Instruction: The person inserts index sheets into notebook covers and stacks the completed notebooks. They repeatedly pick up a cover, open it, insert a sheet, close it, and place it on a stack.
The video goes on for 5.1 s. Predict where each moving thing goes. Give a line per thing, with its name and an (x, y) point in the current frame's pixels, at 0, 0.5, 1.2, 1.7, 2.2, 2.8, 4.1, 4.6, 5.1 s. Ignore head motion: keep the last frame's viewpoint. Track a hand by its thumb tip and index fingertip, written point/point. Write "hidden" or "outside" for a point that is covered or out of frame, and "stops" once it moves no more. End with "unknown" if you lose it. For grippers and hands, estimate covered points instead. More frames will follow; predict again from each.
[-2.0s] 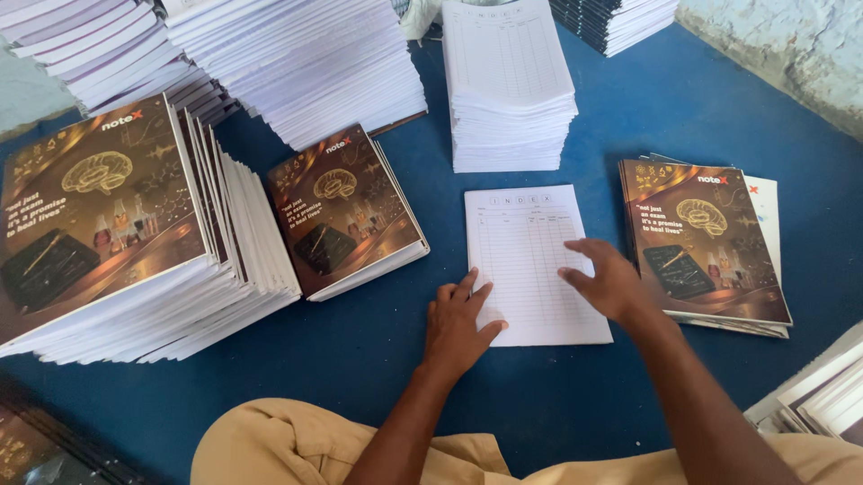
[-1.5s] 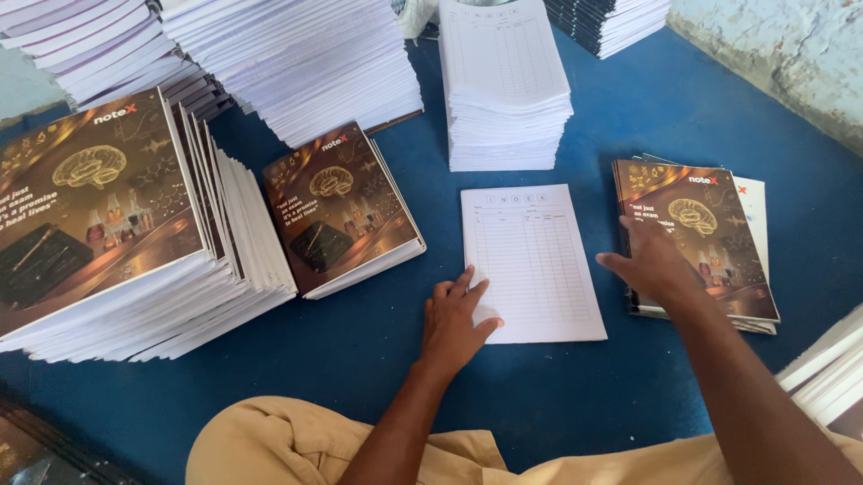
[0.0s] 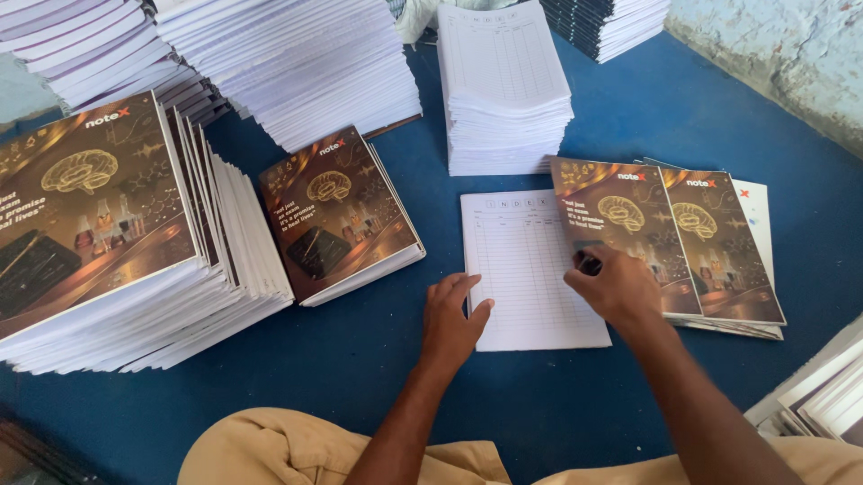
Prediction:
brown noteX notebook cover: (624, 237) (592, 240) (580, 246) (576, 250) (579, 252) (590, 241) (550, 247) (527, 252) (519, 251)
left hand: (491, 304)/(477, 277) (506, 297)/(503, 278) (524, 315)/(509, 285) (527, 328)/(512, 292) (527, 330)/(511, 295) (540, 339)/(516, 294) (527, 318)/(518, 302) (508, 324)/(505, 325) (507, 321)/(506, 348)
right hand: (568, 278)/(585, 259) (533, 285)/(559, 257) (550, 282)/(562, 261) (614, 279)/(638, 273) (621, 269)/(643, 282) (648, 239)/(651, 238) (544, 256)/(551, 236) (508, 290)/(551, 260) (499, 308)/(547, 270)

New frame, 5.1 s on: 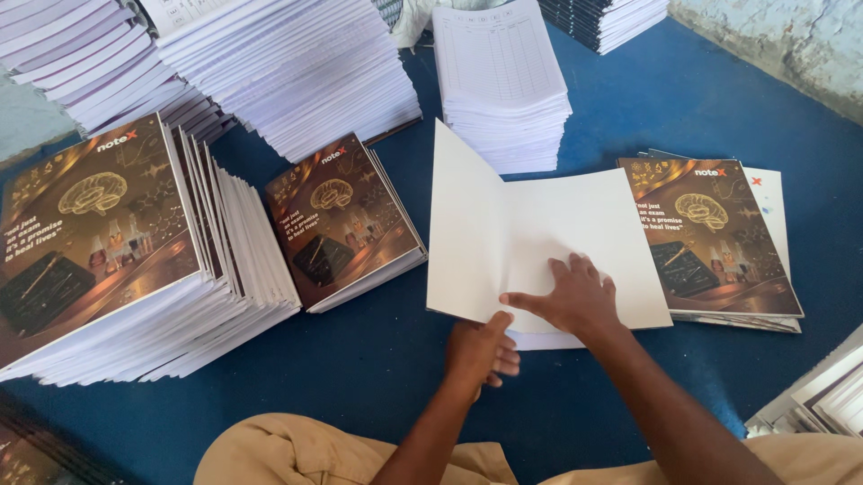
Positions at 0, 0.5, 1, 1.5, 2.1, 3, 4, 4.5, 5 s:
white index sheet bundle: (499, 54) (499, 54) (499, 54) (499, 54) (499, 54) (489, 56) (495, 59) (496, 62) (504, 90)
left hand: (510, 318)/(511, 344) (540, 321)/(544, 322) (508, 313)/(497, 281) (501, 334)/(490, 303) (475, 237)/(467, 230) (428, 97)/(426, 101) (464, 75)/(459, 84) (463, 101)/(463, 96) (461, 147)/(456, 129)

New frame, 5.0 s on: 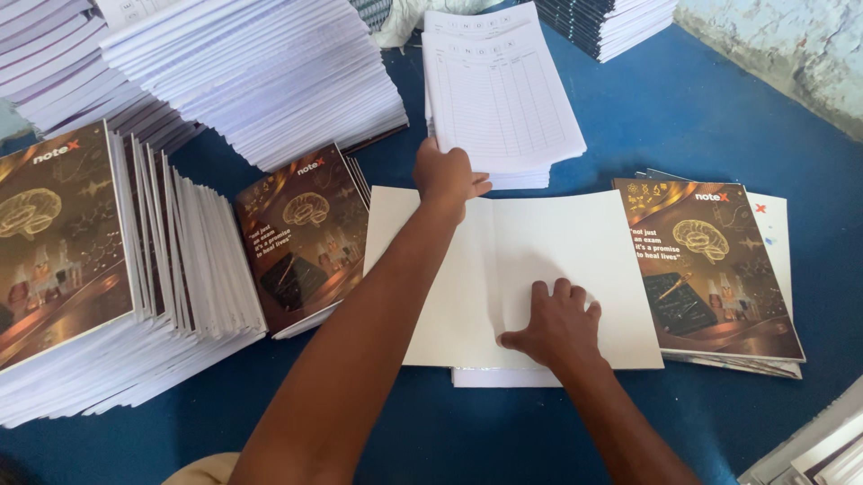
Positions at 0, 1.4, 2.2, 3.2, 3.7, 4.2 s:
brown noteX notebook cover: (502, 279) (494, 298) (488, 305) stops
white index sheet bundle: (504, 102) (526, 222) (543, 265) (579, 262) (578, 268) (572, 278)
left hand: (455, 160)/(452, 138) (470, 304)/(469, 279) (482, 347)/(484, 319) (511, 350)/(509, 328) (457, 324)/(457, 304) (379, 306)/(348, 287)
right hand: (501, 346)/(538, 296) (539, 325)/(546, 298) (652, 248)/(593, 268) (612, 291)/(610, 264) (610, 297)/(604, 276) (601, 301)/(598, 280)

